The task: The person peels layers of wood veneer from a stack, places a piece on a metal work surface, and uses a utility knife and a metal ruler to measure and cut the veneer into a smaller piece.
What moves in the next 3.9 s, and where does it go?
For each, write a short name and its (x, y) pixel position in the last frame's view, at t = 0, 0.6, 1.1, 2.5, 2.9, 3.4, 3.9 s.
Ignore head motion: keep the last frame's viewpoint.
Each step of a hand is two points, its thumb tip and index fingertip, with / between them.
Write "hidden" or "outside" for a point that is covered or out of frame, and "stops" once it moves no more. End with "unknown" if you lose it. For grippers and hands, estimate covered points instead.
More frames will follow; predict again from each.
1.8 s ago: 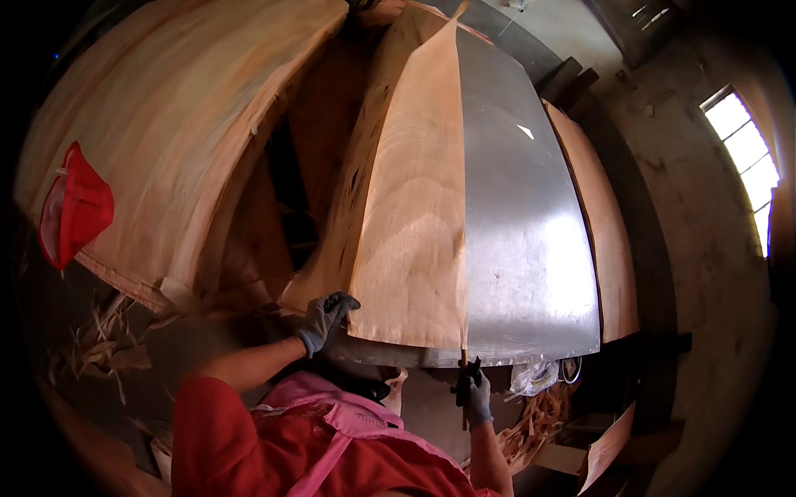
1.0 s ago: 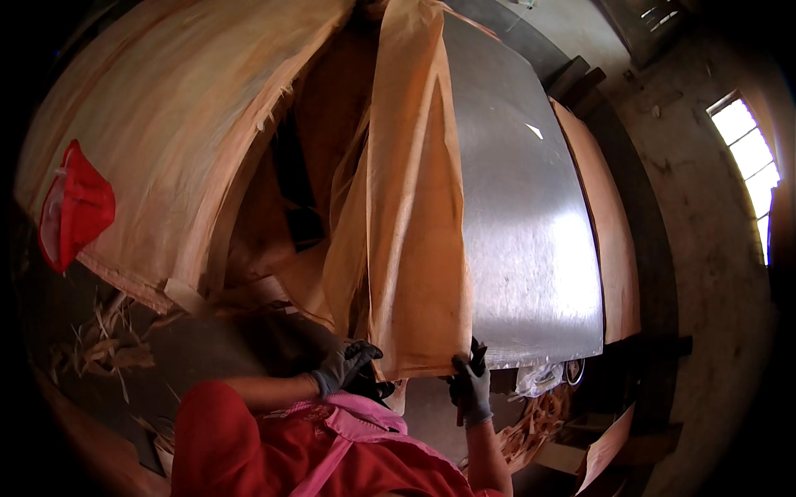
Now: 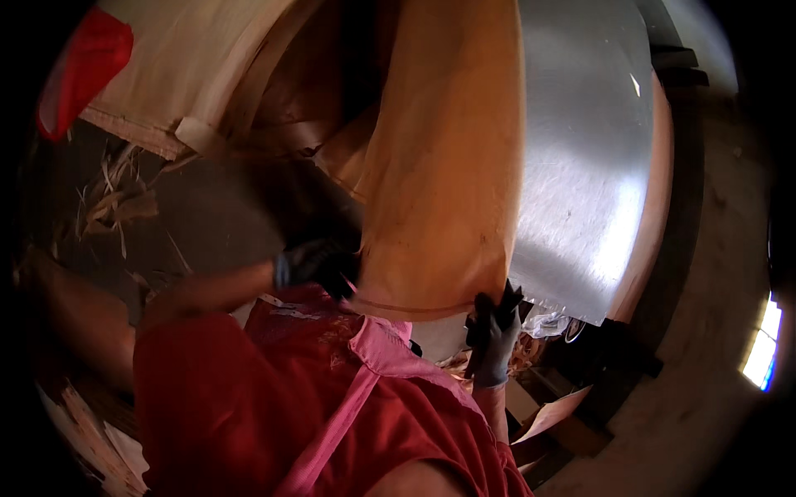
large pale veneer sheet: (442, 137) (457, 161) (446, 148) (420, 94) (387, 99) (416, 76) (355, 88)
left hand: (347, 248)/(359, 271) (371, 220)/(360, 205) (349, 191)/(350, 187) (296, 169)/(296, 154) (253, 153)/(259, 138) (251, 137)/(256, 119) (190, 112)/(198, 101)
right hand: (483, 298)/(499, 276) (491, 319)/(508, 297) (486, 321)/(504, 296) (427, 325)/(443, 296) (393, 333)/(413, 293) (426, 342)/(449, 309) (373, 334)/(399, 285)

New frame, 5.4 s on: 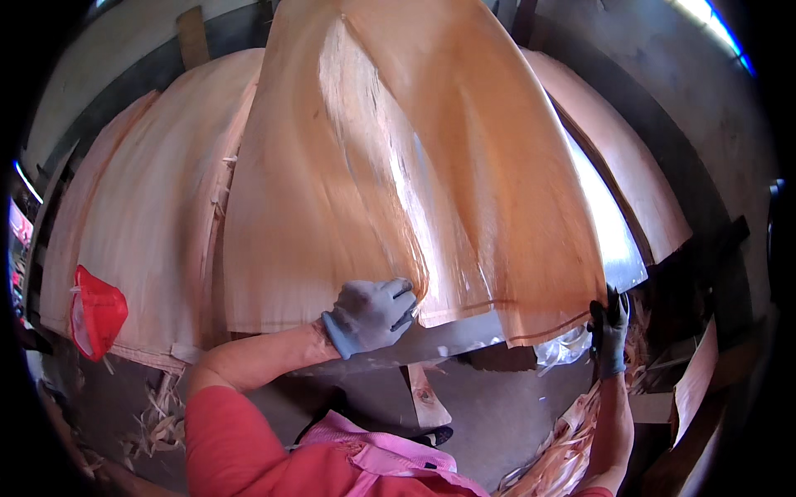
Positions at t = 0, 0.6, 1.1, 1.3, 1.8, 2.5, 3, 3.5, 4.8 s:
large pale veneer sheet: (398, 162) (450, 207) (455, 191) (464, 192) (484, 194) (487, 180) (498, 179) (509, 210) (517, 198)
long thin wooden stick: hidden hidden hidden hidden (631, 288) (642, 270) (612, 177) (624, 199) (658, 206)
left hand: (407, 312)/(408, 301) (505, 325)/(500, 319) (495, 287)/(487, 257) (491, 291)/(472, 267) (491, 294)/(474, 268) (497, 295)/(475, 270) (497, 294)/(478, 269) (457, 283)/(435, 265) (557, 278)/(553, 249)
right hand: (596, 302)/(602, 285) (619, 294)/(623, 280) (622, 275)/(624, 262) (621, 268)/(621, 258) (629, 313)/(632, 306) (635, 278)/(636, 271) (639, 283)/(640, 278) (636, 264)/(633, 259) (658, 295)/(659, 292)

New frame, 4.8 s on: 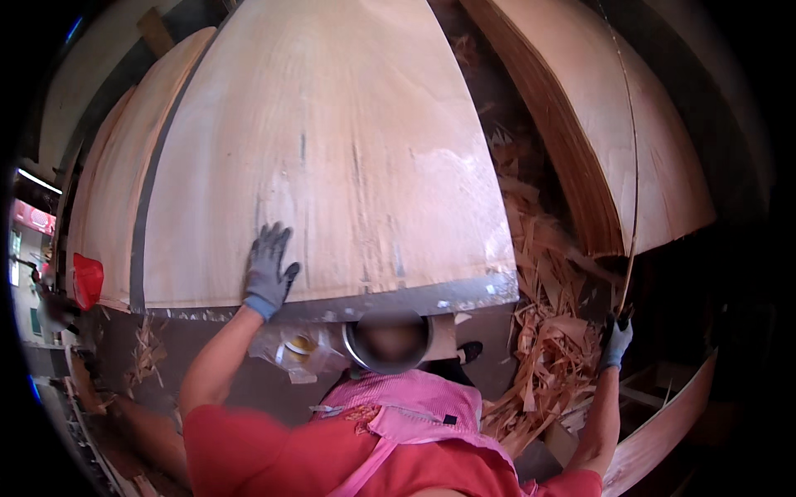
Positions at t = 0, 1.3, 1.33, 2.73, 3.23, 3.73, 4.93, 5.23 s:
large pale veneer sheet: (323, 149) (272, 189) (273, 187) (284, 192) stops
wide reddish veneer strip: hidden hidden hidden (505, 236) (505, 236) (487, 231) (609, 241) (458, 264)
black utility knife: hidden hidden hidden hidden hidden (504, 292) (517, 259) (529, 227)
left hand: (298, 266)/(287, 228) (214, 282)/(196, 273) (218, 283)/(198, 271) (477, 229)/(491, 195) (494, 242)/(483, 198) (431, 223)/(404, 190) (571, 348)/(566, 283) (457, 212)/(454, 211)
right hand: (610, 314)/(615, 309) (493, 234)/(479, 213) (498, 232)/(485, 212) (490, 397)/(491, 395) (512, 318)/(509, 317) (514, 278)/(513, 279) (633, 290)/(621, 247) (533, 235)/(531, 199)

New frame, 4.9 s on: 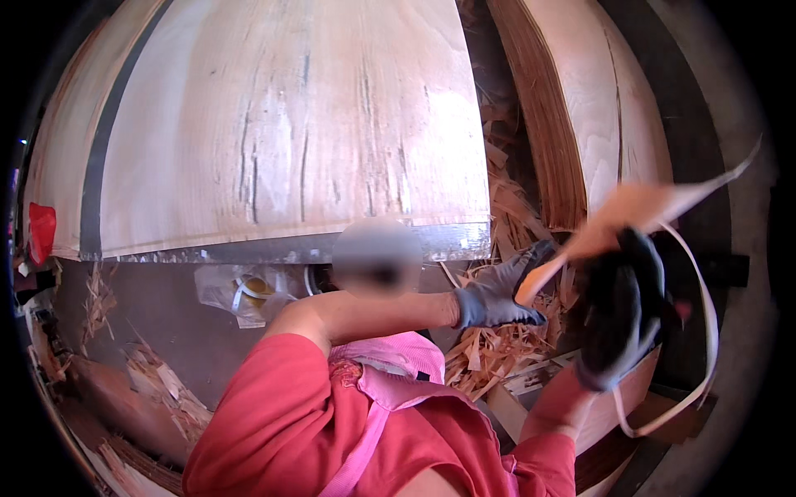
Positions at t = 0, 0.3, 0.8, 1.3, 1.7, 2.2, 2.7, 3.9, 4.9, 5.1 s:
wide reddish veneer strip: (616, 221) (442, 213) (399, 214) (398, 203) (398, 206) (390, 202) (388, 189) (380, 160) stops
black utility knife: (495, 220) (530, 189) (461, 295) (457, 289) (461, 283) (454, 283) (452, 287) (396, 96) (374, 84) (372, 108)
left hand: (543, 318)/(543, 252) (445, 160)/(440, 159) (393, 135)/(389, 139) (389, 115)/(376, 117) (382, 105)/(372, 103) (368, 91)/(359, 54) (373, 88)/(375, 54) (368, 79)/(375, 45) stops
right hand: (630, 273)/(623, 230) (532, 198)/(538, 163) (461, 276)/(461, 270) (453, 280)/(455, 271) (454, 271)/(455, 266) (448, 278)/(447, 262) (450, 281)/(455, 267) (395, 79)/(395, 91) (375, 94)/(385, 84) (377, 130)/(384, 102)

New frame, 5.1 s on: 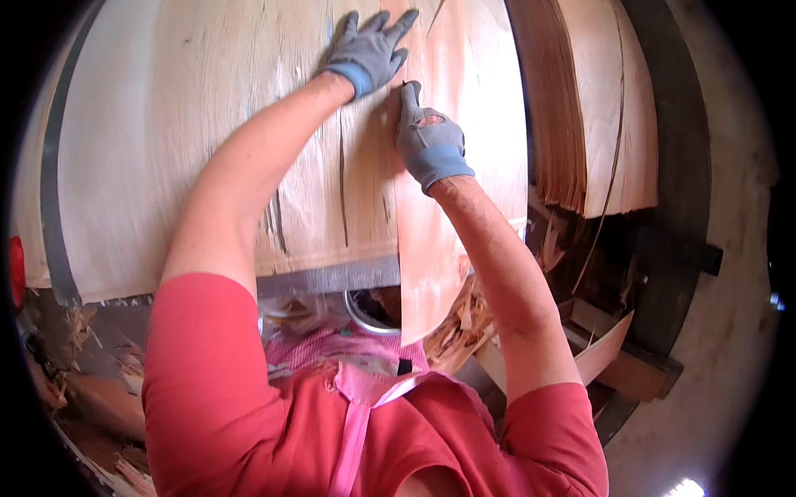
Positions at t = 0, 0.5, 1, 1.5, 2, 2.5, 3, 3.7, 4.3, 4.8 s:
black utility knife: (404, 94) (408, 258) (440, 61) (439, 69) (468, 152) (541, 192) (474, 74) (534, 70) (462, 130) (432, 121)
long narrow veneer sliver: hidden hidden (397, 102) (397, 102) (397, 102) (397, 102) (397, 102) (397, 102) (397, 102) (390, 39)
tapered veneer offcut: hidden hidden hidden hidden (457, 45) (457, 45) (457, 45) (512, 52) hidden hidden
left hand: (404, 55)/(416, 16) (419, 73)/(419, 19) (412, 78)/(411, 19) (411, 78)/(418, 32) (409, 71)/(430, 54) (412, 72)/(426, 27) (416, 77)/(421, 28) (412, 75)/(416, 22) (411, 74)/(412, 27) (396, 44)/(388, 13)
right hand: (412, 124)/(418, 88) (416, 279)/(414, 240) (455, 75)/(436, 48) (462, 84)/(435, 59) (479, 170)/(467, 136) (525, 209)/(543, 170) (462, 87)/(469, 85) (523, 85)/(527, 78) (463, 112)/(455, 132) (438, 147)/(445, 136)

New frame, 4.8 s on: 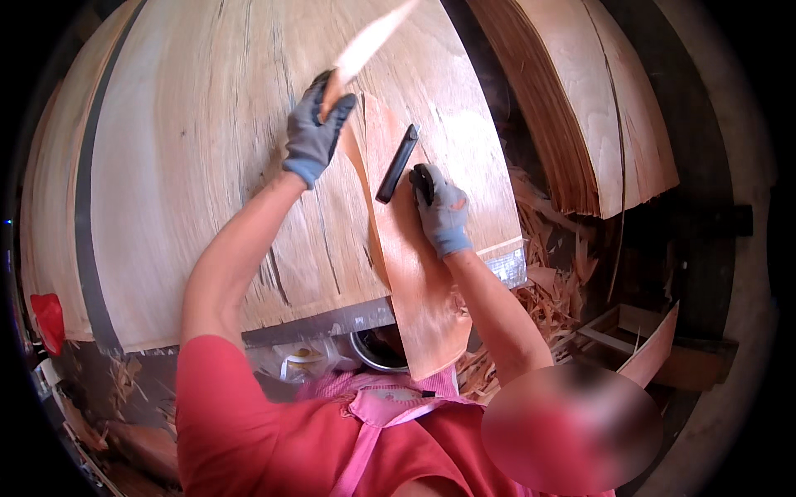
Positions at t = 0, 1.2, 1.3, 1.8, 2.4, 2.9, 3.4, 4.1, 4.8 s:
long narrow veneer sliver: (338, 99) (287, 344) (220, 383) hidden hidden hidden hidden hidden hidden
left hand: (344, 102)/(331, 76) (248, 404)/(248, 395) (216, 415)/(209, 406) (323, 155)/(304, 118) (365, 122)/(347, 88) (358, 123)/(354, 96) (351, 115)/(353, 90) (362, 136)/(367, 103) (372, 147)/(380, 122)
right hand: (414, 185)/(417, 173) (409, 184)/(411, 172) (404, 182)/(407, 172) (403, 188)/(408, 178) (401, 189)/(407, 180) (403, 189)/(407, 179) (403, 189)/(408, 181) (404, 188)/(409, 179) (420, 195)/(438, 158)

